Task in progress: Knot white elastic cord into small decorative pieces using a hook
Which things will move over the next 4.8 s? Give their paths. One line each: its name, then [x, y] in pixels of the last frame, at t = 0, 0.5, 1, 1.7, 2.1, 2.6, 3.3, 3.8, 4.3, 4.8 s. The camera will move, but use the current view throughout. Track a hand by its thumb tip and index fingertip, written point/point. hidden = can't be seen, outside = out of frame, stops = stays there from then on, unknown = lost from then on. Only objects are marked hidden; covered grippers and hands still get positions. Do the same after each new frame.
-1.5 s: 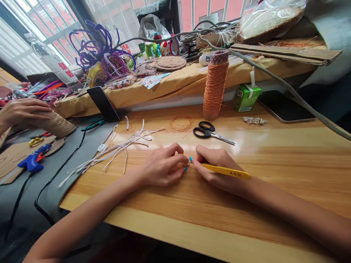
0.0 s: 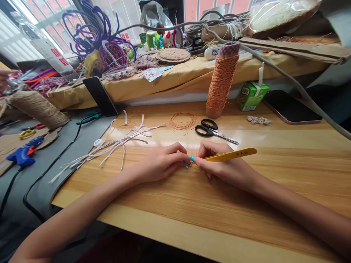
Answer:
yellow tweezers: [226, 156] [226, 158] [229, 162] [231, 167] [232, 168] [236, 155] [226, 166] [227, 163] [223, 165] [228, 158]
small white cord knot: [188, 164] [188, 164] [191, 162] [191, 161] [191, 160] [187, 156] [188, 154] [191, 156] [189, 160] [190, 151]
left hand: [183, 162]/[190, 162] [182, 161]/[187, 161] [183, 164]/[189, 163] [190, 163]/[186, 165] [184, 162]/[186, 160] [183, 161]/[185, 160] [182, 165]/[184, 163] [181, 164]/[186, 161] [182, 163]/[185, 162] [184, 151]/[188, 154]
right hand: [193, 160]/[204, 164] [194, 159]/[203, 165] [197, 157]/[205, 165] [201, 158]/[209, 165] [199, 157]/[208, 165] [203, 136]/[197, 141] [190, 156]/[192, 165] [191, 155]/[194, 164] [190, 156]/[193, 165] [193, 148]/[194, 156]

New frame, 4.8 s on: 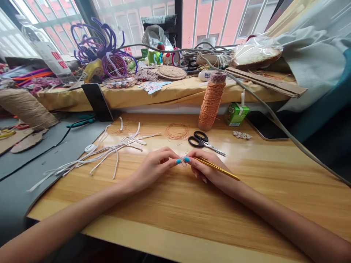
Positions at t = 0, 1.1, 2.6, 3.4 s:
yellow tweezers: [216, 168] [215, 173] [276, 150] [193, 190]
small white cord knot: [183, 161] [180, 161] [249, 131] hidden
left hand: [178, 160]/[181, 163] [179, 159]/[180, 161] [173, 151]/[175, 153] [172, 141]/[174, 139]
right hand: [186, 158]/[187, 165] [185, 163]/[183, 169] [256, 136]/[252, 131] [202, 169]/[190, 158]

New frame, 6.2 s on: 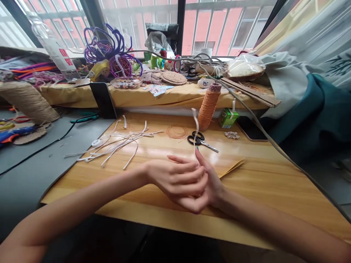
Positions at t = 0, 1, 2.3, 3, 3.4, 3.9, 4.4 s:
length of white elastic cord: [196, 139] [196, 176] hidden [190, 189] [188, 189] [188, 189] [186, 185]
left hand: [196, 184]/[201, 184] [208, 233]/[208, 225] unknown
right hand: [191, 150]/[172, 161] [189, 144]/[188, 147] [185, 124]/[182, 130] [175, 163]/[187, 163] [176, 153]/[176, 156] [169, 160]/[172, 158] [173, 142]/[173, 145]

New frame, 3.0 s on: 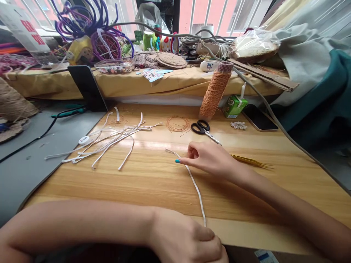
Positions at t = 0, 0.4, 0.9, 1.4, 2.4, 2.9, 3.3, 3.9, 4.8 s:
length of white elastic cord: [198, 190] [195, 190] [196, 190] [195, 187] [198, 178] [200, 182] [189, 171] [167, 195] [214, 189]
left hand: outside/[225, 258] outside/[224, 257] outside/[220, 257] outside/[221, 257] [228, 258]/[220, 251] outside/[211, 256] outside/[241, 248] [193, 139]/[192, 148] [232, 202]/[232, 219]
right hand: [179, 160]/[192, 159] [179, 148]/[179, 151] [171, 156]/[175, 155] [175, 136]/[175, 140] [186, 127]/[185, 129] [187, 126]/[187, 129] [185, 124]/[186, 131] [187, 125]/[192, 133] [195, 119]/[197, 125]

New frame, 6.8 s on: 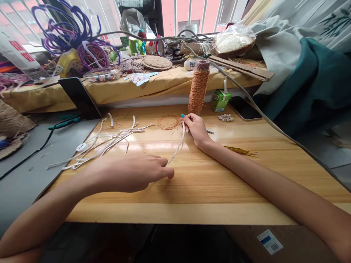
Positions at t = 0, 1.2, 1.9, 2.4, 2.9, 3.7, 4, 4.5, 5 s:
length of white elastic cord: [177, 150] [184, 148] [174, 147] [175, 151] [180, 152] stops
left hand: [147, 170]/[168, 180] [198, 165]/[211, 186] [172, 133]/[172, 127] [173, 134]/[174, 132] [170, 133]/[171, 134] [169, 130]/[170, 129] [170, 129]/[173, 128] [169, 129]/[173, 132] [170, 130]/[172, 134]
right hand: [181, 114]/[182, 121] [181, 116]/[183, 122] [175, 125]/[171, 124] [174, 125]/[175, 128] [169, 133]/[170, 136] [167, 139]/[170, 146] [170, 135]/[172, 142] [169, 137]/[169, 143] [168, 138]/[170, 144]

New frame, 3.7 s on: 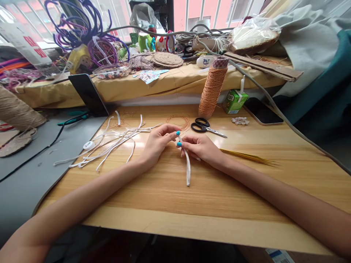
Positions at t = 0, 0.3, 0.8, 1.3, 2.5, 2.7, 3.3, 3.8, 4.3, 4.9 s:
length of white elastic cord: [187, 158] [190, 155] [191, 156] [189, 157] [172, 141] [172, 143] [188, 142] [181, 144] [189, 152] [191, 155]
left hand: [179, 133]/[180, 131] [180, 132]/[183, 130] [180, 132]/[183, 135] [181, 132]/[183, 137] [165, 119]/[164, 125] [165, 119]/[164, 125] [180, 136]/[181, 131] [182, 137]/[186, 140] [182, 144]/[187, 140] [181, 152]/[193, 150]
right hand: [177, 142]/[179, 150] [181, 138]/[182, 146] [180, 140]/[179, 146] [179, 141]/[179, 148] [175, 160]/[180, 170] [176, 163]/[182, 174] [193, 149]/[205, 156] [188, 135]/[185, 139] [188, 135]/[182, 136] [187, 136]/[179, 134]

